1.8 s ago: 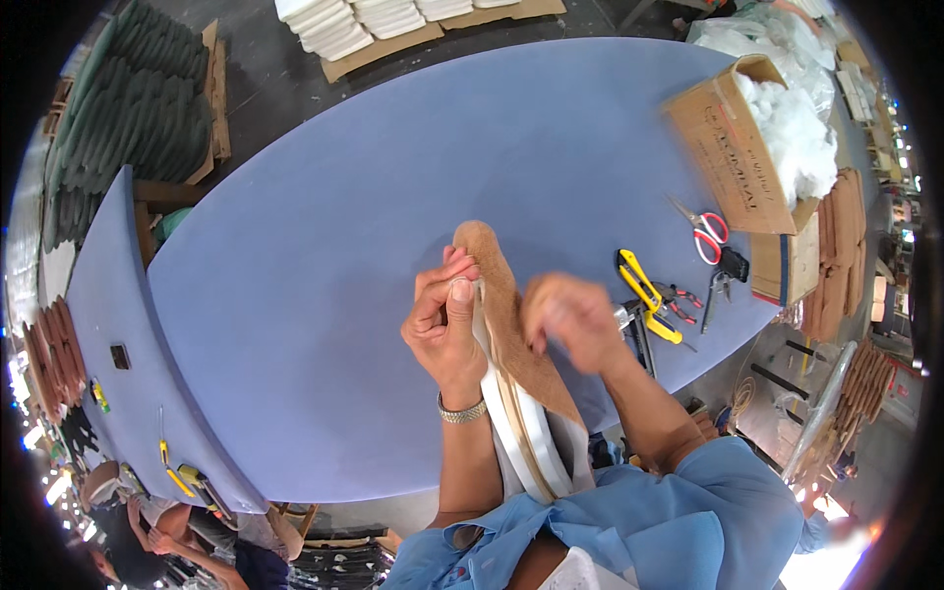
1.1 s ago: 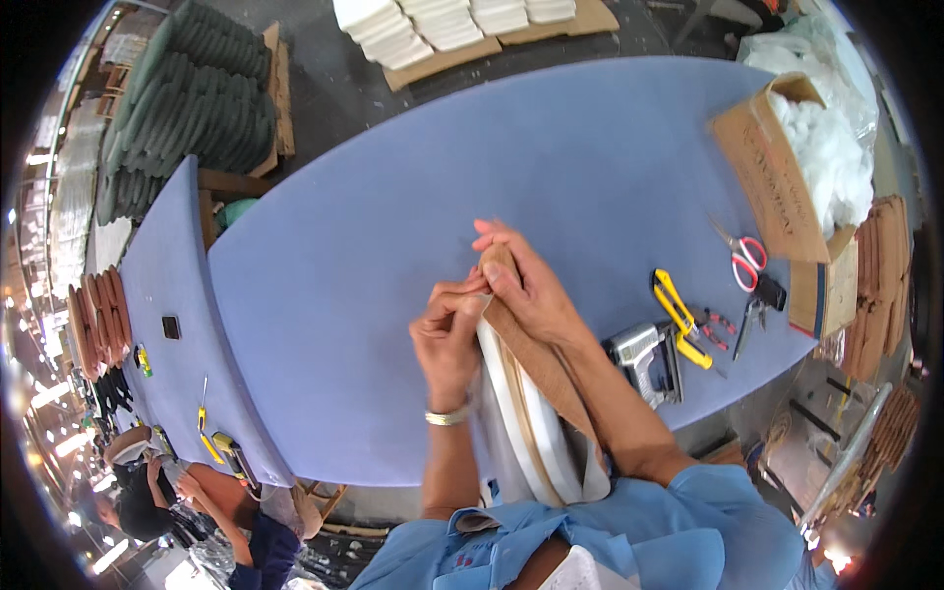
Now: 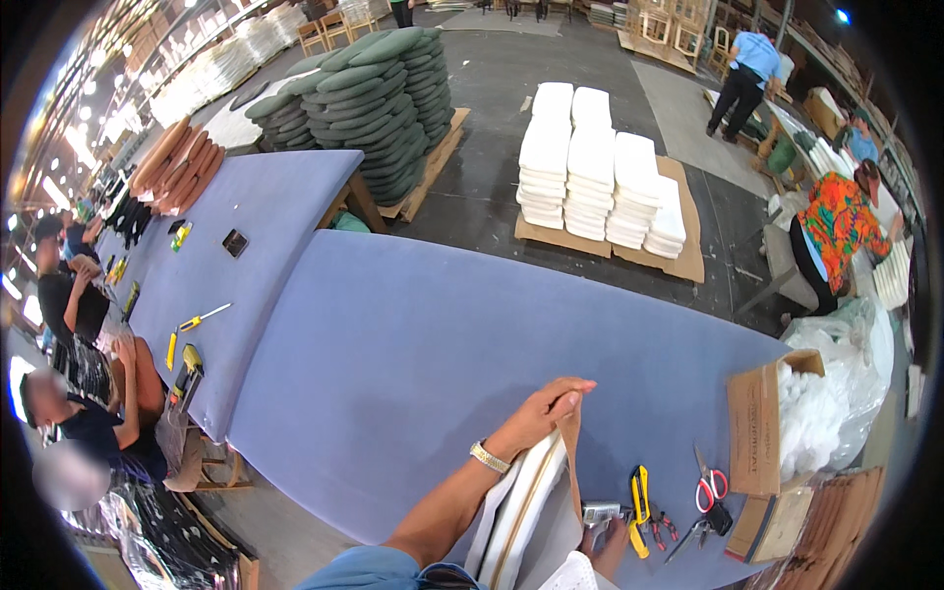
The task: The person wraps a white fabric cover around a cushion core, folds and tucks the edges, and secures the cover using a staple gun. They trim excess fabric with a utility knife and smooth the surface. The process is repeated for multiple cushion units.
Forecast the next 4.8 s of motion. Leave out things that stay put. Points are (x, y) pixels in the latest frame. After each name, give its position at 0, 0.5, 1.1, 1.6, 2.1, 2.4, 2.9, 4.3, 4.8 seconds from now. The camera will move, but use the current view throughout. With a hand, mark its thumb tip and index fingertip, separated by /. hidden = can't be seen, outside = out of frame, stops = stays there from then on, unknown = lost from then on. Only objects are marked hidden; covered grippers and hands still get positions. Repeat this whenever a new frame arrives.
cushion with brown fabric cover: (531, 501) (546, 508) (548, 480) (551, 476) (547, 495) (555, 489) (551, 485) outside outside
silver pneumatic staple gun: (602, 516) (624, 498) (617, 443) (614, 438) (612, 430) (611, 428) (614, 414) (535, 553) (535, 553)
left hand: (577, 397)/(592, 386) (586, 414)/(598, 394) (573, 430)/(590, 386) (576, 432)/(594, 383) (607, 371)/(598, 411) (602, 376)/(593, 406) (603, 366)/(600, 389) outside outside
right hand: (589, 533)/(616, 517) (610, 513)/(632, 492) (610, 471)/(616, 414) (608, 467)/(609, 407) (610, 463)/(608, 401) (611, 457)/(604, 402) (605, 438)/(609, 396) unknown

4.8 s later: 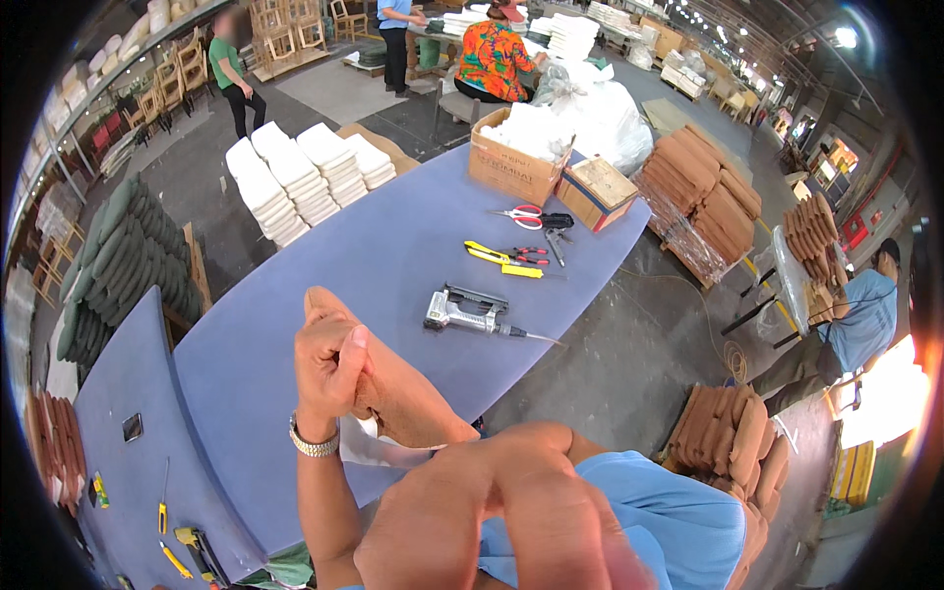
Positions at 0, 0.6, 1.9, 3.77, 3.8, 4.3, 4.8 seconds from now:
cushion with brown fabric cover: (391, 391) (379, 394) (371, 409) (386, 408) (387, 401) (382, 394) (386, 389)
left hand: (357, 329)/(359, 373) (356, 345)/(359, 380) (335, 354)/(353, 393) (352, 352)/(369, 387) (352, 352)/(368, 387) (351, 344)/(364, 380) (355, 339)/(367, 373)
right hand: (684, 579)/outside (557, 569)/outside (542, 587)/outside (624, 568)/outside (619, 573)/outside (553, 559)/outside (550, 544)/outside

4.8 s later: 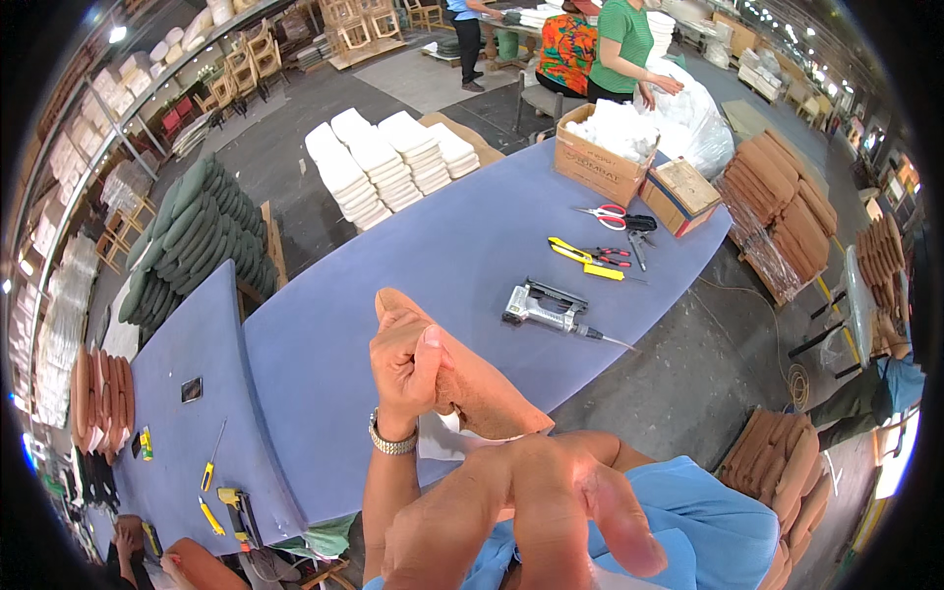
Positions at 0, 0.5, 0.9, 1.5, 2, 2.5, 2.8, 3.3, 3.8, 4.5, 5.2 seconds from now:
cushion with brown fabric cover: (460, 381) (465, 376) (423, 392) (453, 447) (461, 423) (477, 344) (465, 344) (448, 361) (461, 334) (455, 311) (440, 307)
left hand: (434, 329)/(442, 363) (434, 324)/(448, 360) (355, 346)/(386, 377) (318, 525)/(341, 528) (379, 556)/(398, 556) (466, 412)/(463, 403) (440, 375)/(428, 371) (398, 337)/(397, 343) (438, 324)/(441, 328) (405, 271)/(419, 267) (398, 252)/(415, 256)
right hand: (598, 549)/outside (655, 546)/outside (575, 546)/(502, 559) (540, 295)/(531, 294) (455, 293)/(444, 326) (423, 225)/(421, 268) (396, 256)/(408, 275) (387, 228)/(393, 253) (434, 282)/(423, 257) (432, 248)/(439, 250) (415, 244)/(416, 255)

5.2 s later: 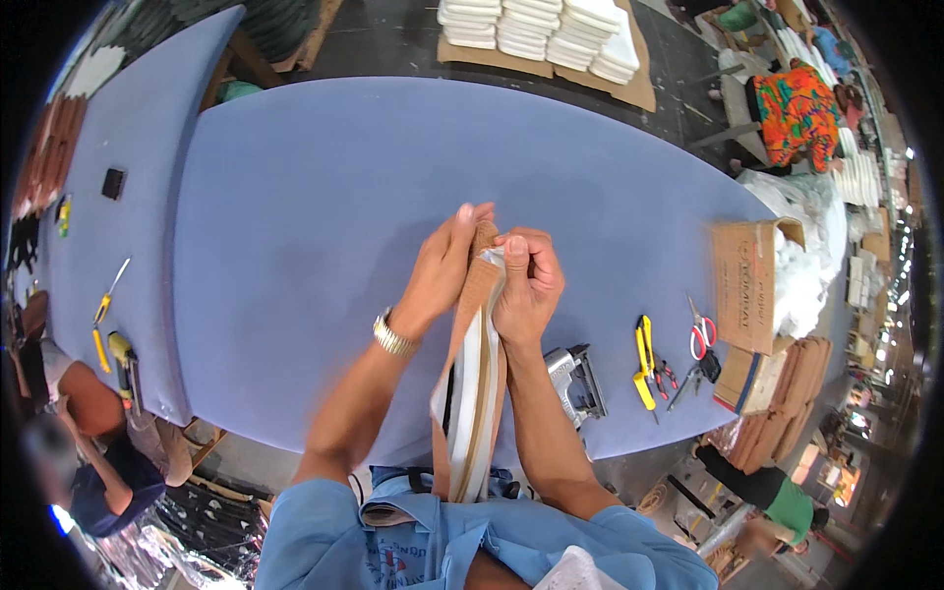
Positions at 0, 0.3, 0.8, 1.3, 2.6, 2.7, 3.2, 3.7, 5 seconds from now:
cushion with brown fabric cover: (472, 376) (472, 394) (495, 389) (510, 379) (541, 375) (540, 375) (538, 374) (541, 369) (504, 396)
silver pneumatic staple gun: (574, 383) (574, 383) (574, 383) (574, 383) (621, 384) (624, 384) (644, 340) (641, 335) (587, 307)
left hand: (476, 215)/(494, 217) (478, 294)/(455, 247) (478, 314)/(488, 290) (487, 266)/(512, 244) (567, 291)/(575, 238) (569, 295)/(578, 241) (575, 312)/(589, 244) (573, 314)/(591, 243) (574, 214)/(538, 239)
right hand: (514, 238)/(500, 245) (498, 232)/(484, 238) (535, 260)/(512, 274) (574, 285)/(555, 303) (558, 390)/(578, 366) (602, 387)/(624, 362) (640, 374)/(634, 289) (644, 378)/(623, 290) (580, 333)/(578, 283)

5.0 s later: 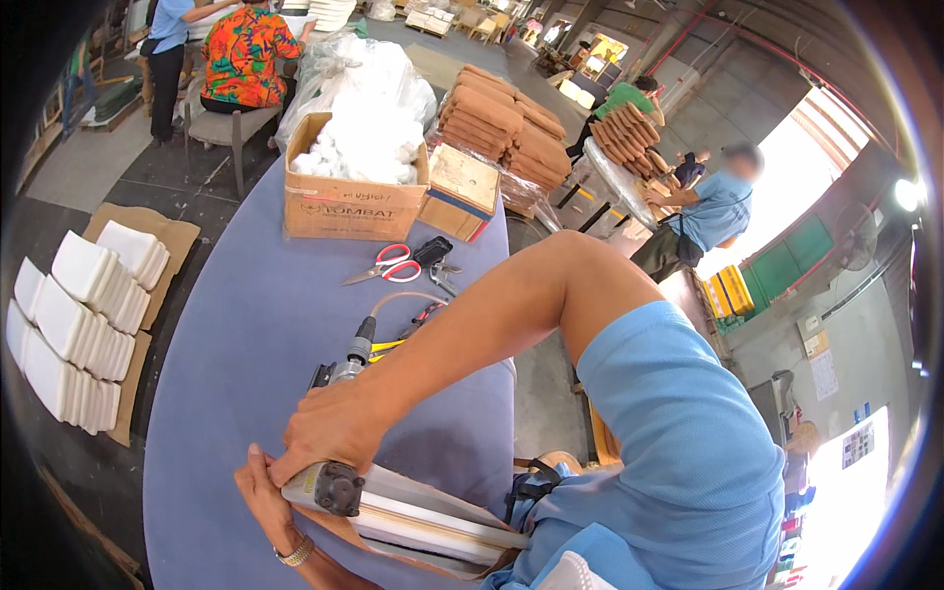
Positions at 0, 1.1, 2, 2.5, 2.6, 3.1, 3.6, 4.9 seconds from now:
cushion with brown fabric cover: (420, 524) (430, 553) outside outside outside outside outside outside
silver pneumatic staple gun: (325, 465) (421, 457) (438, 475) stops
left hand: (246, 443)/(271, 478) outside outside outside outside outside outside outside
right hand: (348, 480)/(297, 484) (415, 501)/(381, 479) outside outside outside outside outside (272, 549)/(260, 540)

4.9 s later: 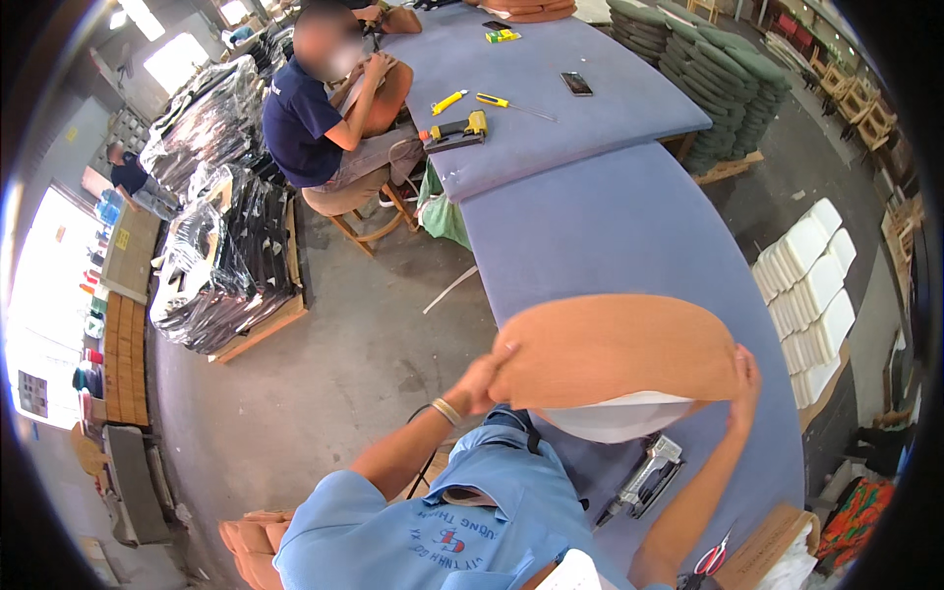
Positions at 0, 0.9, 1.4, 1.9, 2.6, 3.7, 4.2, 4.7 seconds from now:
cushion with brown fabric cover: (617, 361) (673, 349) (672, 353) (666, 364) (664, 361) (669, 341) (666, 340) (661, 355)
left hand: (513, 342)/(527, 354) (572, 362)/(596, 389) (582, 393)/(590, 360) (581, 399)/(588, 365) (587, 397)/(598, 363) (574, 373)/(574, 351) (580, 369)/(579, 352) (580, 385)/(576, 359)
right hand: (741, 352)/(734, 346) (612, 378)/(620, 368) (603, 380)/(609, 381) (602, 398)/(615, 388) (602, 374)/(608, 395) (590, 371)/(585, 384) (584, 377)/(578, 385) (619, 488)/(650, 479)

